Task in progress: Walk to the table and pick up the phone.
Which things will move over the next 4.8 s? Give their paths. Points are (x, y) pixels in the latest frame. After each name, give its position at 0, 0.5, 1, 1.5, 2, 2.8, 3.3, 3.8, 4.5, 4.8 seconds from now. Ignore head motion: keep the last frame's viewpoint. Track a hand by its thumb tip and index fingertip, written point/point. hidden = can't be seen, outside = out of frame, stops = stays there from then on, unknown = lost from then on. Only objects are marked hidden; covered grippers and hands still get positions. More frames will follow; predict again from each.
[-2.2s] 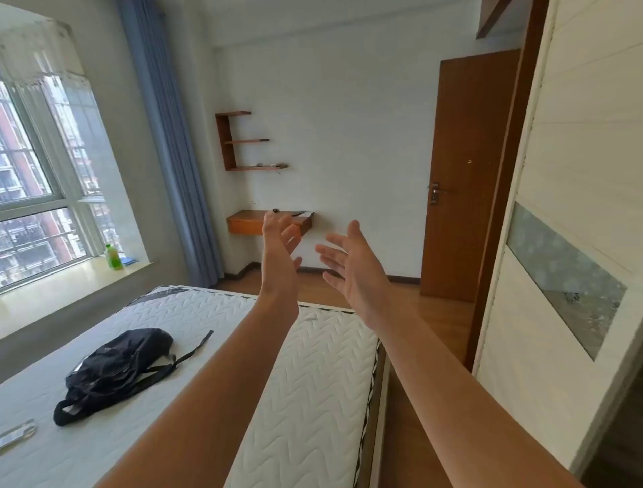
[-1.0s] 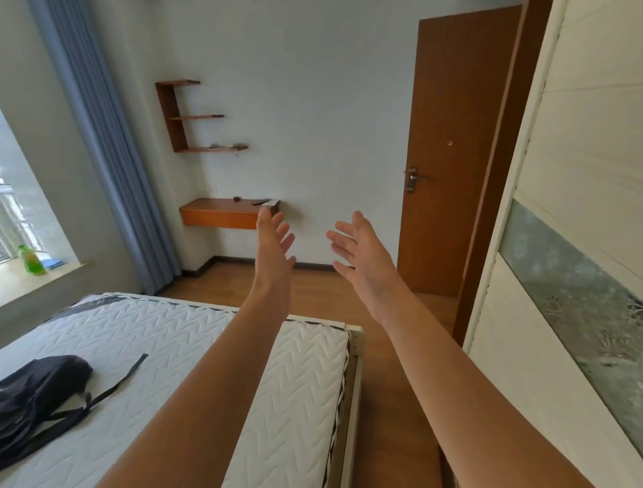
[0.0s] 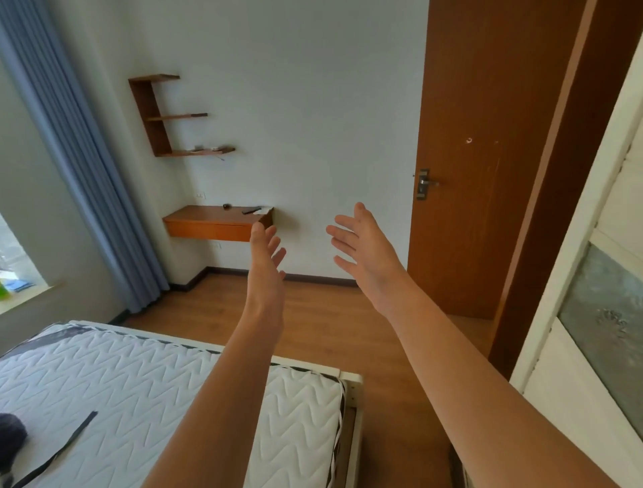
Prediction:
left hand: (256, 225)/(272, 222) (276, 187)/(286, 188) (310, 170)/(317, 174) (334, 159)/(339, 165) (331, 144)/(332, 150) (338, 141)/(337, 147) (293, 145)/(288, 150) (260, 149)/(256, 154) (219, 152)/(215, 157) (191, 155)/(189, 160)
right hand: (354, 206)/(334, 213) (328, 184)/(317, 193) (349, 173)/(339, 181) (368, 156)/(355, 164) (360, 143)/(349, 150) (355, 142)/(346, 148) (309, 144)/(298, 151) (277, 146)/(267, 153) (233, 150)/(223, 156) (207, 152)/(198, 159)

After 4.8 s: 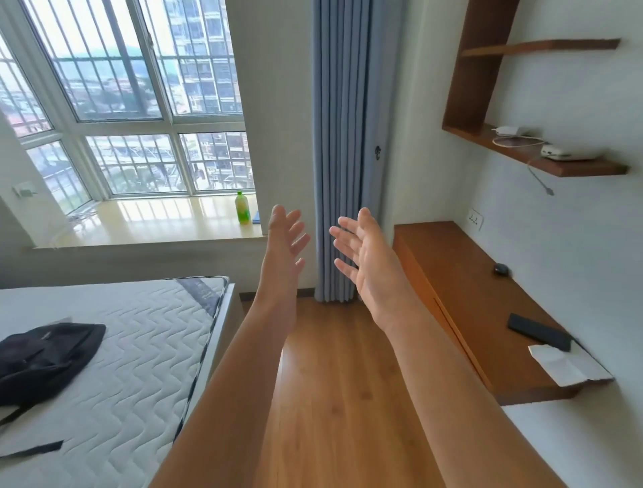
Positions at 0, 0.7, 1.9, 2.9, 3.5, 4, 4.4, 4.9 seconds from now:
left hand: (278, 208)/(302, 209) (312, 159)/(323, 163) (394, 126)/(408, 135) (518, 177)/(537, 188) (532, 215)/(546, 236) (536, 257)/(541, 276) (548, 258)/(549, 279) (542, 301)/(546, 301)
right hand: (358, 211)/(338, 214) (357, 158)/(347, 165) (423, 132)/(421, 138) (551, 186)/(546, 192) (556, 230)/(553, 238) (550, 263)/(545, 268) (565, 275)/(559, 287) (575, 280)/(569, 293)

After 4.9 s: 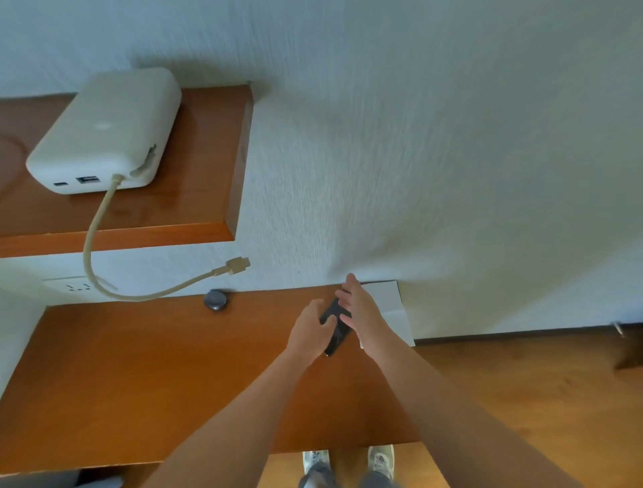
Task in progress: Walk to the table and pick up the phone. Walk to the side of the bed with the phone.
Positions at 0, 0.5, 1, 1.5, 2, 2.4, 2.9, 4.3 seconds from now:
black smartphone: (337, 324) (340, 317) (343, 314) (349, 304) (392, 283) (424, 245) (600, 290) hidden
left hand: (333, 312)/(323, 298) (345, 339)/(324, 306) (347, 340)/(323, 308) (365, 322)/(332, 304) (414, 309)/(393, 290) (449, 280)/(429, 259) (625, 347)/(597, 302) unknown
right hand: (345, 275)/(340, 280) (355, 277)/(348, 284) (372, 275)/(364, 280) (391, 265)/(379, 268) (435, 256)/(419, 255) (494, 244)/(463, 239) outside unknown

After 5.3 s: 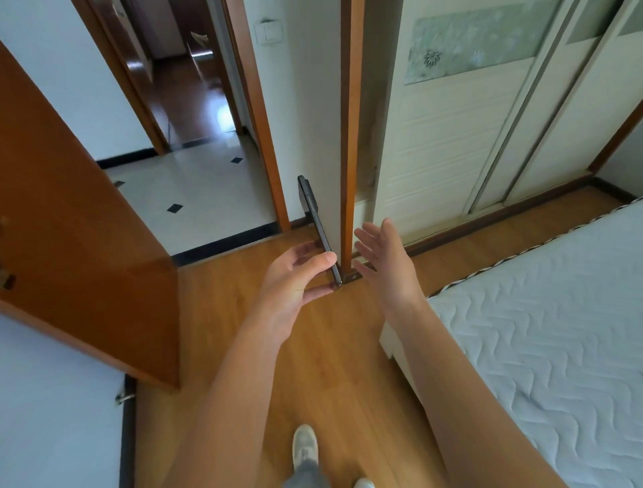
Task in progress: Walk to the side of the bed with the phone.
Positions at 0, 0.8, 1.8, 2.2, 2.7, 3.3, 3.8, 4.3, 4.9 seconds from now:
black smartphone: (320, 230) (353, 128) (440, 68) (467, 61) (522, 48) (579, 29) (603, 19) outside outside
left hand: (335, 255)/(324, 249) (355, 136)/(357, 144) (435, 75)/(440, 85) (464, 64)/(467, 78) (520, 54)/(519, 63) (575, 36)/(576, 42) (601, 23)/(601, 33) outside outside
right hand: (382, 219)/(362, 221) (387, 119)/(380, 133) (466, 62)/(462, 80) (499, 62)/(495, 76) (557, 49)/(549, 63) (615, 29)/(604, 42) (636, 20)/(627, 32) outside outside

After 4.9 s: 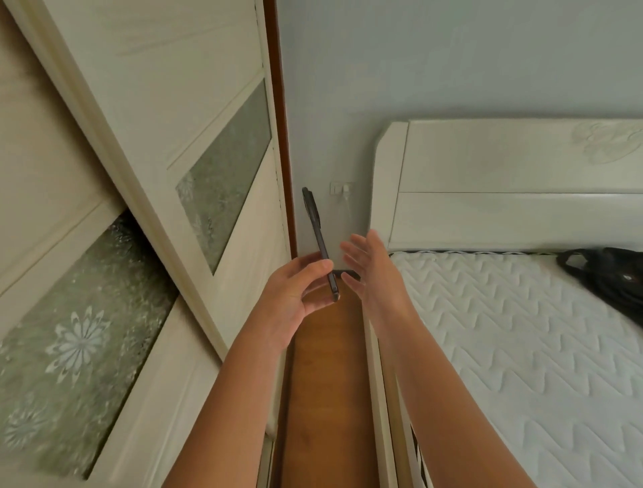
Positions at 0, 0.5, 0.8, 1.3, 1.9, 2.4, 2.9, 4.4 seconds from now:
black smartphone: (321, 244) (308, 198) (338, 171) (395, 146) (440, 133) (455, 142) (501, 163) (460, 225)
left hand: (331, 264)/(330, 263) (316, 212)/(315, 214) (347, 181)/(342, 184) (402, 158)/(404, 158) (442, 139)/(441, 145) (453, 147)/(456, 152) (498, 169)/(499, 175) (464, 227)/(457, 233)
right hand: (367, 231)/(350, 232) (350, 184)/(338, 192) (374, 156)/(359, 164) (441, 140)/(424, 148) (475, 126)/(463, 135) (490, 141)/(479, 150) (538, 162)/(526, 169) (483, 220)/(476, 227)

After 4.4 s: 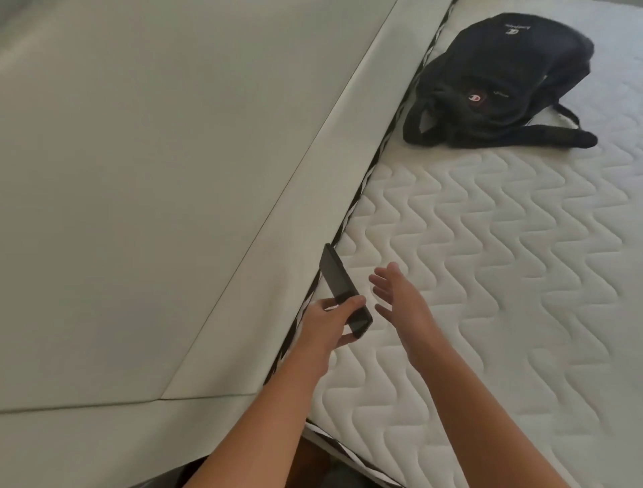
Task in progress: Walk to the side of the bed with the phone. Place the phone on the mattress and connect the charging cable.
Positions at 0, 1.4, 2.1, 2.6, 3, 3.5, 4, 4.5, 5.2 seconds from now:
black smartphone: (346, 290) (353, 280) (349, 276) stops
white charging cable: hidden hidden hidden hidden (320, 318) (353, 343) (375, 360) (385, 364) (388, 374)
left hand: (364, 298)/(352, 302) (349, 290)/(351, 290) (339, 283)/(339, 287) (331, 300)/(333, 298) (326, 320)/(325, 321) (373, 300)/(371, 302) (387, 289)/(386, 291) (374, 290)/(369, 281) (370, 299)/(367, 280)
right hand: (390, 264)/(372, 266) (377, 285)/(369, 274) (377, 276)/(377, 267) (374, 282)/(375, 273) (367, 300)/(366, 290) (381, 304)/(379, 298) (390, 293)/(384, 291) (393, 285)/(389, 287) (388, 290)/(384, 291)

